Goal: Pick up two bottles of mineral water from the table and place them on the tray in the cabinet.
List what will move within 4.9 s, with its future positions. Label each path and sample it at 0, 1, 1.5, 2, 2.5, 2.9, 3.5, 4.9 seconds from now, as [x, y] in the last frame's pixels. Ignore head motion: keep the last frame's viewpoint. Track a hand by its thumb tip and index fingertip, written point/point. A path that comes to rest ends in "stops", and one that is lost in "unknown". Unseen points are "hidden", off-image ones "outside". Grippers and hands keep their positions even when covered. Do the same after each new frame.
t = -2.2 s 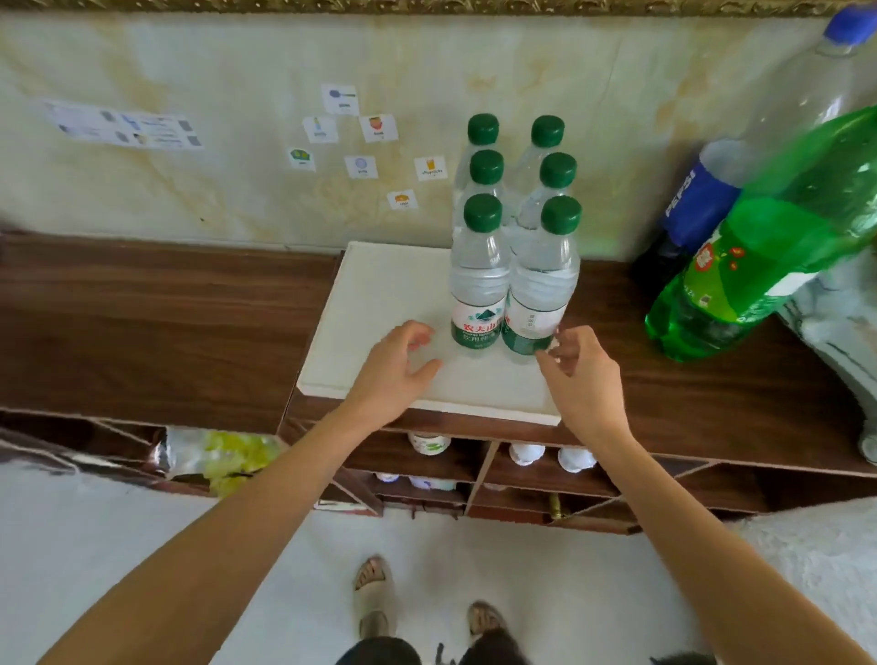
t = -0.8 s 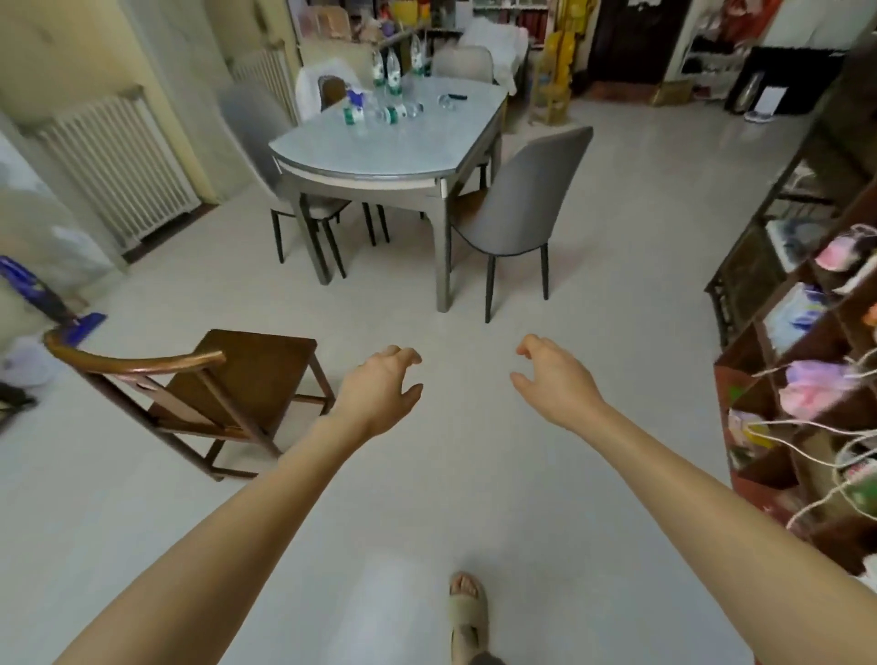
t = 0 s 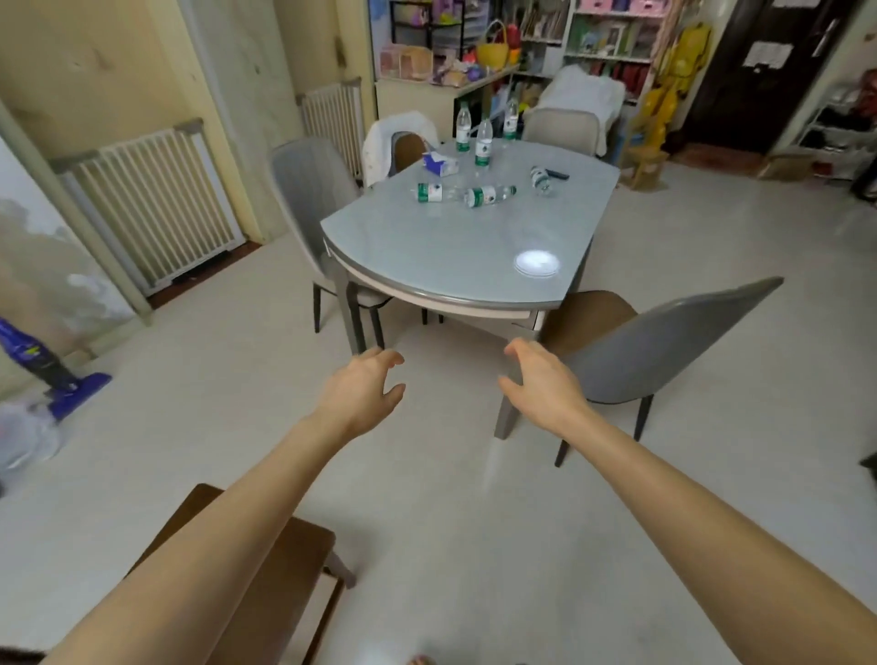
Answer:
clear water bottle with green cap: [437, 193] [437, 193] [437, 193] [440, 193] [436, 198] [420, 214] [454, 211] hidden
clear water bottle with green cap: [488, 196] [488, 196] [488, 196] [489, 198] [486, 211] [467, 238] [472, 250] hidden
left hand: [402, 383]/[399, 361] [399, 190]/[401, 184] [430, 181]/[434, 174] [445, 197]/[448, 183] [444, 201]/[443, 190] [425, 215]/[428, 208] [459, 213]/[464, 214] unknown
right hand: [503, 372]/[507, 350] [444, 190]/[452, 187] [464, 185]/[479, 186] [483, 182]/[510, 192] [475, 203]/[500, 200] [456, 227]/[475, 231] [467, 230]/[478, 242] unknown

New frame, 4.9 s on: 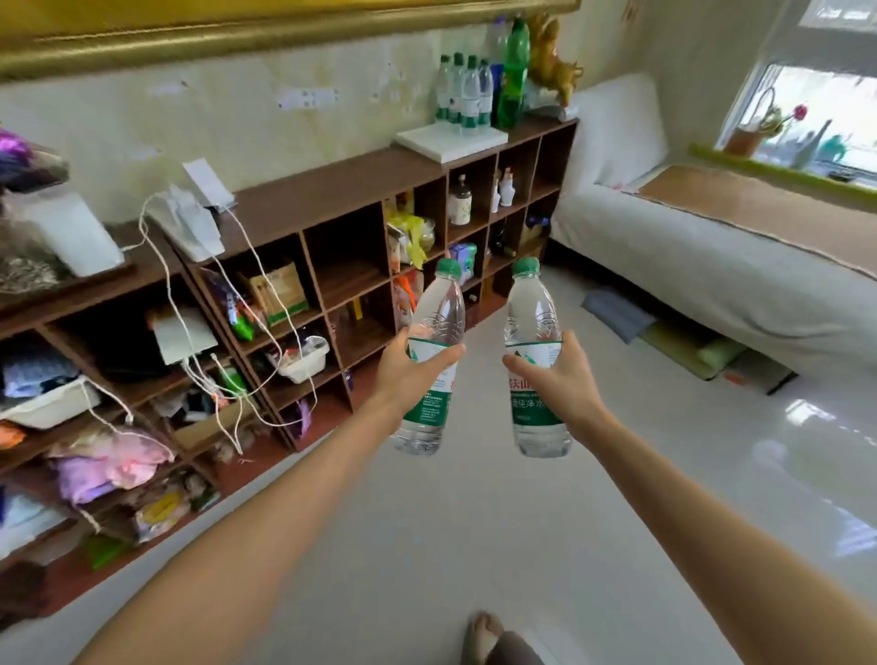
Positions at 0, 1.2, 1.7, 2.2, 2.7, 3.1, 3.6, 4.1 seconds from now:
clear water bottle with green cap: [432, 359] [474, 114] [459, 96] [429, 92] [418, 94] [421, 90] stops
clear water bottle with green cap: [536, 361] [524, 117] [498, 80] [447, 75] [437, 88] [441, 81] stops
left hand: [463, 349]/[443, 335] [486, 108]/[478, 114] [464, 93]/[453, 98] [430, 89]/[419, 94] [420, 93]/[410, 97] [423, 91]/[415, 91] [426, 89]/[413, 88] [432, 101]/[418, 87]
right hand: [506, 358]/[533, 345] [511, 110]/[525, 112] [488, 77]/[494, 78] [437, 84]/[442, 75] [431, 98]/[436, 87] [437, 90]/[427, 67] [437, 83]/[426, 60] [442, 76]/[431, 60]

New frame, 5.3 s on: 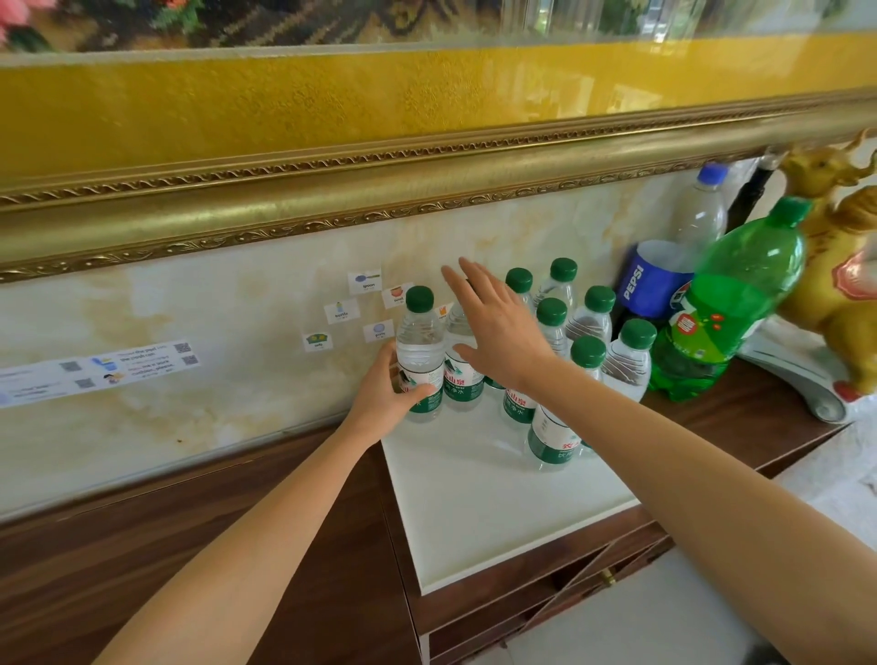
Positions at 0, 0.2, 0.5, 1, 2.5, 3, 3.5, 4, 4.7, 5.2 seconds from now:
left hand: [436, 386]/[414, 343] [433, 390]/[416, 340] [402, 382]/[373, 345] outside unknown
right hand: [455, 342]/[447, 262] [444, 350]/[430, 274] [432, 340]/[422, 265] [265, 586]/[234, 552] unknown

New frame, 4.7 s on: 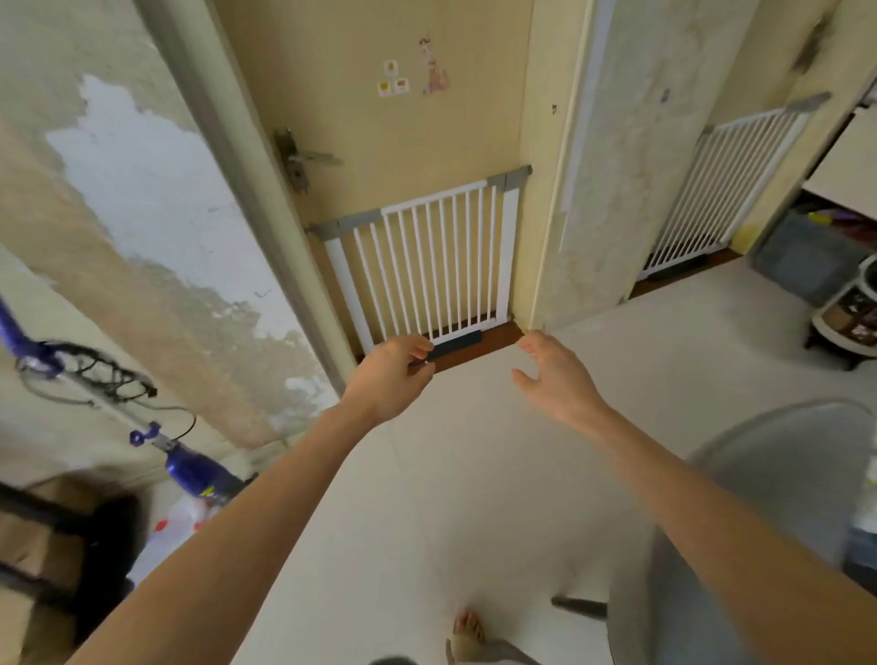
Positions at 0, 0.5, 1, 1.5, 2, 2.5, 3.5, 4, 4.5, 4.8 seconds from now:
clear water bottle with green cap: outside outside outside outside outside outside outside outside [779, 252] [618, 255]
clear water bottle with green cap: outside outside outside outside outside outside outside outside [680, 210] [548, 206]
left hand: [430, 363]/[431, 348] [613, 213]/[618, 207] outside outside outside outside outside outside [765, 208]/[745, 273] [599, 217]/[582, 270]
right hand: [513, 368]/[518, 342] [673, 236]/[689, 227] outside outside outside outside outside outside [709, 213]/[675, 207] [564, 208]/[534, 203]

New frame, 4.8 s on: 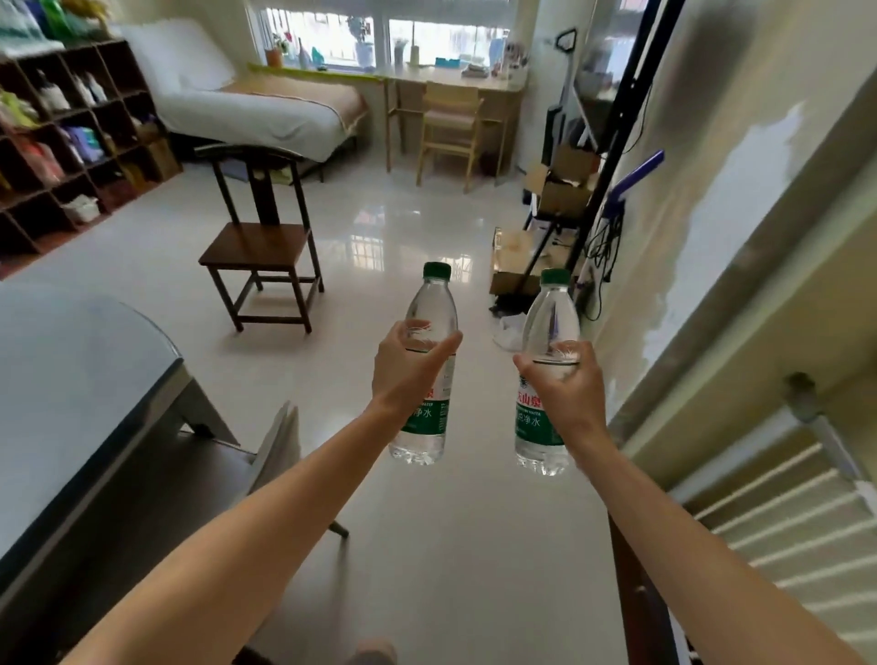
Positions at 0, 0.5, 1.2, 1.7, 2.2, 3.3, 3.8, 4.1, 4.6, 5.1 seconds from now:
clear water bottle with green cap: [426, 366] [448, 217] [401, 130] [352, 90] [310, 66] [156, 20] [70, 6] outside outside outside
clear water bottle with green cap: [548, 374] [524, 227] [451, 127] [392, 92] [341, 63] [181, 23] [94, 6] outside outside outside
left hand: [459, 333]/[431, 327] [470, 194]/[450, 202] [411, 117]/[399, 123] [358, 81]/[352, 88] [313, 60]/[307, 65] [154, 16]/[146, 20] outside/[52, 5] outside outside outside
right hand: [517, 355]/[546, 344] [503, 215]/[522, 210] [436, 120]/[448, 118] [380, 86]/[391, 86] [331, 61]/[338, 59] [173, 22]/[174, 22] [84, 2]/[84, 4] outside outside outside

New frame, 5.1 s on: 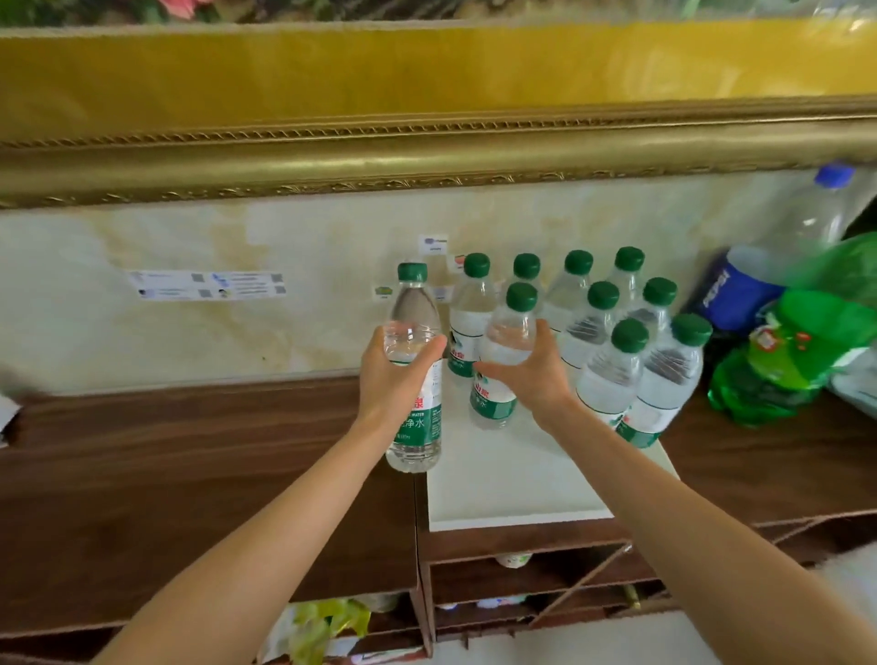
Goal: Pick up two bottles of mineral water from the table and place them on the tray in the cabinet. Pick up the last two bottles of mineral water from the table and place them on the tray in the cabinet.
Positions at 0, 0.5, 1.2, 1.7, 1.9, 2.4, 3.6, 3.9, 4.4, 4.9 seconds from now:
clear water bottle with green cap: [414, 370] [431, 365] [459, 356] [472, 357] [472, 368] [476, 355] [496, 359] [496, 359] hidden hidden
clear water bottle with green cap: [503, 358] [507, 362] [536, 358] [536, 356] [536, 354] [534, 356] [544, 368] [544, 368] hidden hidden
left hand: [445, 339]/[422, 329] [460, 337]/[435, 326] [485, 336]/[456, 316] [492, 374]/[458, 331] [490, 413]/[463, 359] [485, 404]/[457, 364] [389, 380]/[389, 365] [162, 586]/[140, 561] unknown
right hand: [475, 364]/[516, 320] [489, 350]/[500, 286] [524, 344]/[530, 292] [531, 342]/[531, 298] [531, 346]/[529, 300] [537, 345]/[528, 300] [466, 321]/[457, 266] [247, 548]/[221, 514] unknown

